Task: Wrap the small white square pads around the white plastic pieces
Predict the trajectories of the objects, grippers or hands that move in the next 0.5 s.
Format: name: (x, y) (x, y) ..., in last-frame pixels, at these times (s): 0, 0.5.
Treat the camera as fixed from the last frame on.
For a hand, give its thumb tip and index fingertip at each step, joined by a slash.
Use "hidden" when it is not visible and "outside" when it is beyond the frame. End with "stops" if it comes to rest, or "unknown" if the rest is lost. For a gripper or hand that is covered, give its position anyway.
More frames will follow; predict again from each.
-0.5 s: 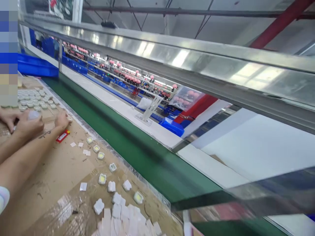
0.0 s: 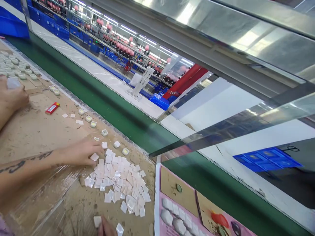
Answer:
white plastic piece with yellow centre: (94, 157) (69, 217)
left hand: (98, 161)/(102, 156) (65, 213)/(76, 209)

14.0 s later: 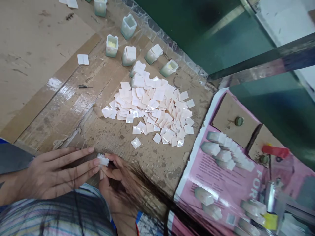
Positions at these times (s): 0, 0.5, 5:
left hand: (78, 178)/(98, 172) (86, 179)/(98, 173) unknown

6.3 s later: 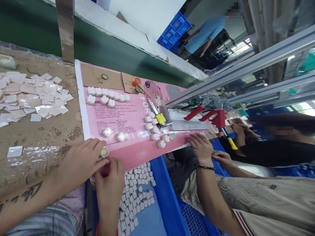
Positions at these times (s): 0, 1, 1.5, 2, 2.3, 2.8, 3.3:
small white square pad: hidden hidden hidden (46, 148) (42, 146) (30, 157) (31, 155)

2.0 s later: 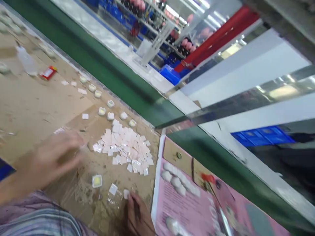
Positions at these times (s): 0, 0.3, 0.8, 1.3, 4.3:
white plastic piece with yellow centre: (97, 181) (98, 183) (91, 188) (92, 188) (88, 185)
small white square pad: (127, 194) (128, 193) (114, 191) (121, 195) (127, 189)
left hand: (76, 146)/(80, 136) (99, 184)/(104, 176) (94, 189)/(100, 177) (85, 186)/(104, 179) (88, 188)/(93, 175)
right hand: (133, 198)/(129, 195) (129, 197)/(128, 191) (113, 191)/(116, 190) (122, 199)/(122, 191) (130, 196)/(127, 198)

